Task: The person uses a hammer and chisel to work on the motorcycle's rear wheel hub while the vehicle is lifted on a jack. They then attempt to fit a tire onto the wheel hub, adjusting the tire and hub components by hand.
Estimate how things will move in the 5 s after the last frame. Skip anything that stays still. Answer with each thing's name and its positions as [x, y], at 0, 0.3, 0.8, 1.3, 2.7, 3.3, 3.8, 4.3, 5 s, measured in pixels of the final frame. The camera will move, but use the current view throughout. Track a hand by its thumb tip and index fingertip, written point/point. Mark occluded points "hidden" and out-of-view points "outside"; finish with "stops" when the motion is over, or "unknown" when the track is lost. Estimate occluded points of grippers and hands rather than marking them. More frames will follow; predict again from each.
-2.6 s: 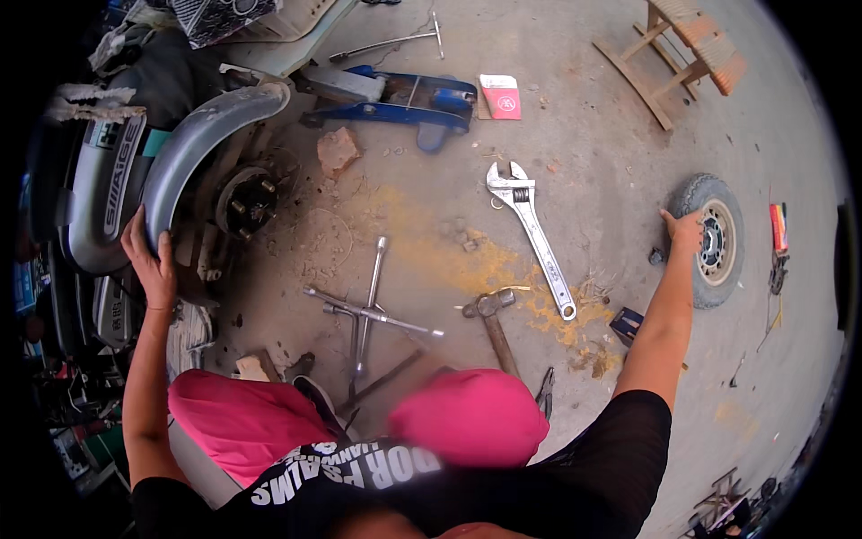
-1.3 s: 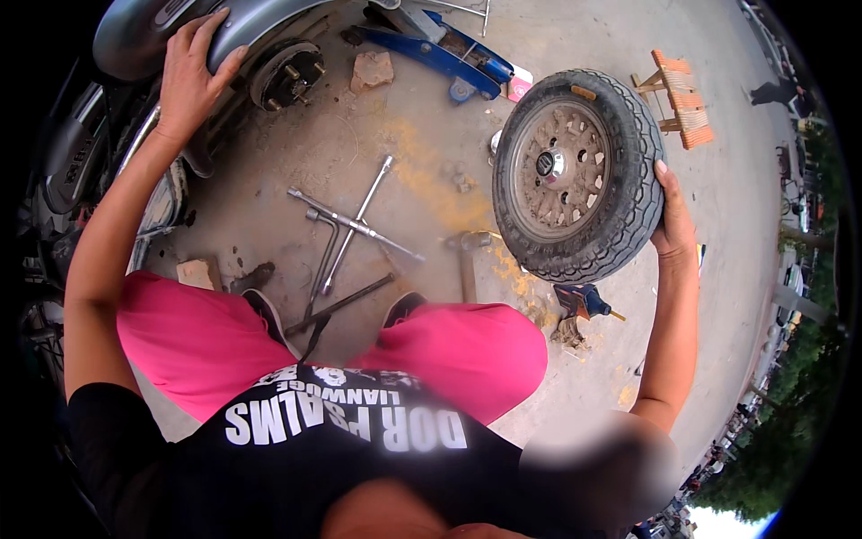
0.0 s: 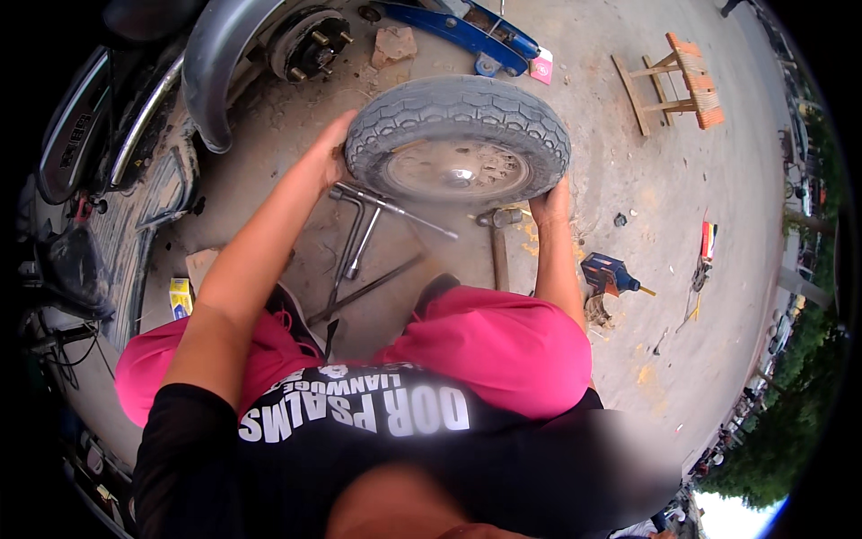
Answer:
wheel with grey tire: [457, 146] [449, 144] [417, 168] [376, 99] [315, 67] [309, 62] [301, 60] [309, 62] [312, 54]
left hand: [361, 107]/[384, 123] [344, 122]/[374, 135] [290, 120]/[312, 120] [269, 138]/[293, 125] [254, 129]/[279, 124] [250, 120]/[274, 116] [245, 117]/[273, 113] unknown
right hand: [560, 156]/[544, 143] [560, 151]/[543, 138] [549, 128]/[520, 109] [476, 42]/[450, 45] outside/[396, 2] outside/[409, 0] outside outside outside

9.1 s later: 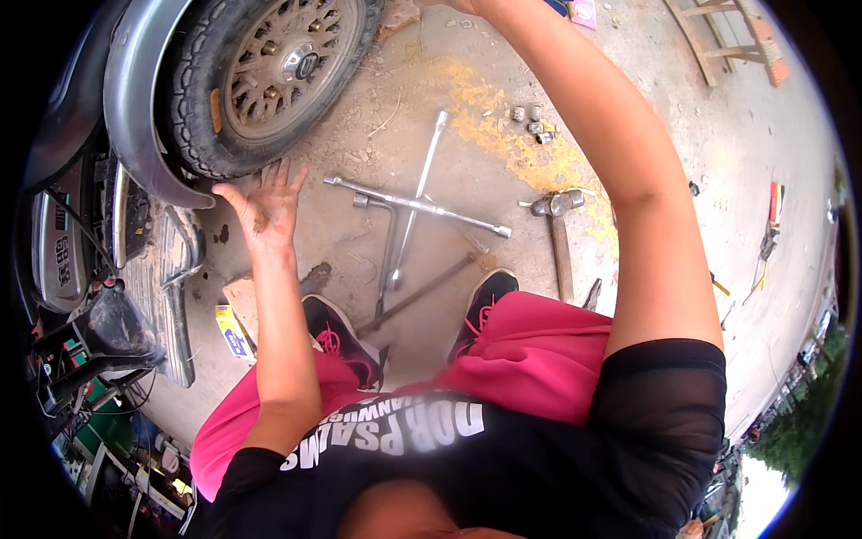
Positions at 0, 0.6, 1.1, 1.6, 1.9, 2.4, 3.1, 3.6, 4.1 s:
wheel with grey tire: [276, 70] [285, 68] [276, 70] [282, 58] [282, 58] [282, 58] [282, 58] [282, 58] [294, 61]
small metal ring washer: [570, 101] [570, 101] [570, 101] [570, 101] [570, 101] [570, 101] [560, 111] [469, 144] [453, 166]
right hand: outside outside outside [501, 29]/[505, 15] [535, 135]/[558, 112] [517, 136]/[522, 115] [558, 114]/[559, 110] [461, 146]/[461, 134] outside

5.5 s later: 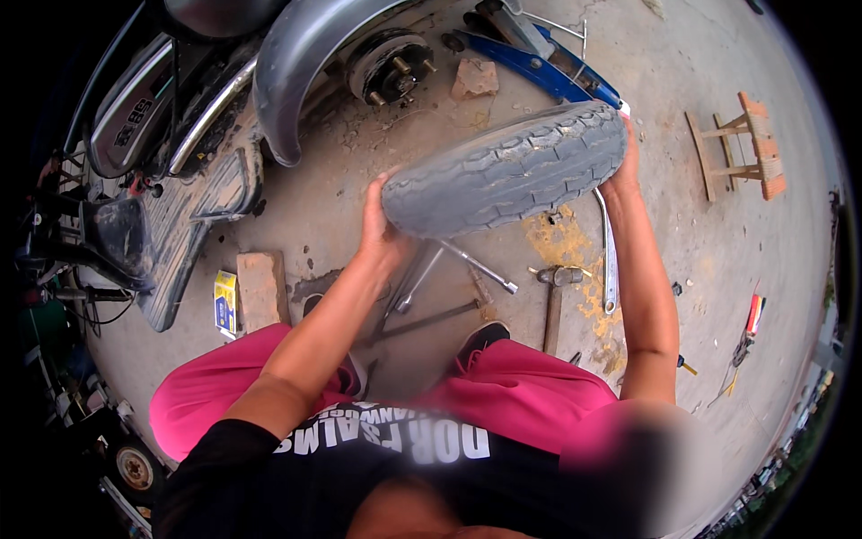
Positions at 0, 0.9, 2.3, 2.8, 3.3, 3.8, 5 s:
wheel with grey tire: [505, 171] [517, 180] [646, 208] [649, 200] stops
small metal ring washer: hidden hidden hidden [476, 212] [371, 192] [370, 212] [373, 216]
left hand: [382, 172]/[407, 167] [391, 173]/[412, 167] [475, 233]/[483, 219] [470, 215]/[465, 211] [376, 193]/[376, 193] [380, 220]/[377, 218] [376, 223]/[373, 222]
right hand: [620, 114]/[598, 106] [630, 129]/[609, 122] [662, 256]/[651, 264] [599, 189]/[601, 179] [402, 98]/[398, 105] [413, 94]/[429, 87] [402, 100]/[439, 60]

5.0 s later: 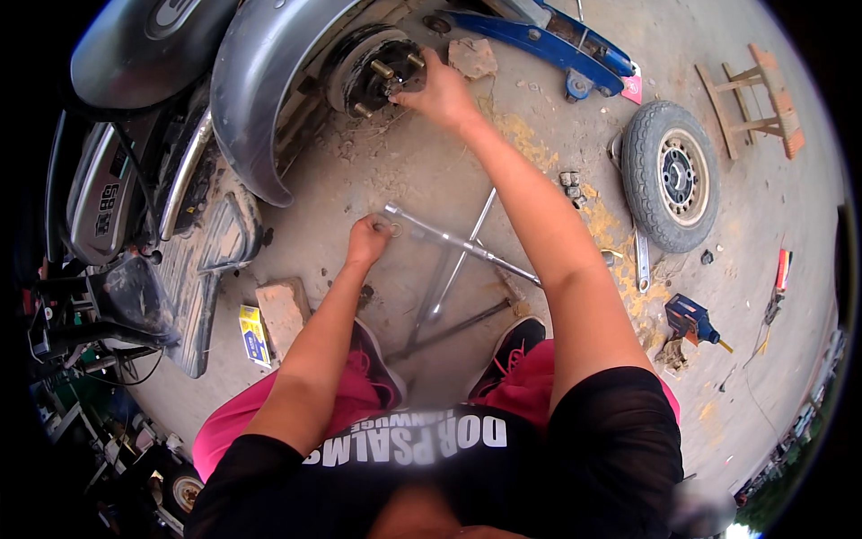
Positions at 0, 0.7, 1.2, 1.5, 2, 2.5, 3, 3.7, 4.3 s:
long dark steel chisel: [455, 327] [455, 327] [455, 327] [455, 327] [455, 327] [455, 327] [467, 320] [365, 239] [396, 243]
small metal ring washer: [387, 229] [394, 231] [396, 227] [397, 228] [397, 228] [396, 228] [405, 233] stops
left hand: [392, 229]/[389, 228] [391, 230]/[390, 231] [391, 227]/[390, 227] [393, 225]/[392, 224] [395, 226]/[393, 225] [394, 224]/[392, 225] [462, 314]/[452, 302] [352, 151]/[394, 195] [425, 226]/[412, 251]
right hand: [394, 101]/[427, 48] [420, 84]/[436, 60] [422, 83]/[438, 88] [405, 72]/[410, 83] [410, 70]/[410, 74] [438, 112]/[442, 120] [574, 301]/[590, 295] [579, 297]/[593, 288] [542, 232]/[551, 225]

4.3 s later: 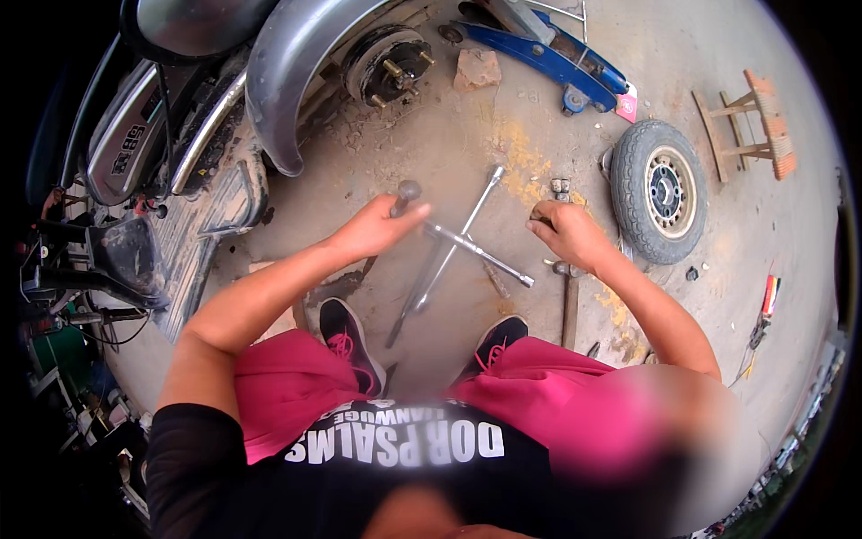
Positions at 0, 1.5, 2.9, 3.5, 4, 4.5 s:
ball-peen hammer with wooden handle: [571, 292] [571, 292] [571, 285] [597, 200] [577, 230] [659, 518]
long dark steel chisel: [395, 216] [256, 249] [337, 77] [443, 114] [423, 109] [410, 116]
left hand: [422, 207]/[407, 231] [280, 235]/[280, 261] [325, 26]/[364, 36] [491, 101]/[481, 98] [501, 101]/[476, 103] [490, 104]/[461, 110]
right hand: [530, 227]/[539, 222] [383, 183]/[386, 185] [560, 304]/[577, 301] [582, 233]/[579, 230] [609, 305]/[590, 238] [594, 468]/[592, 315]

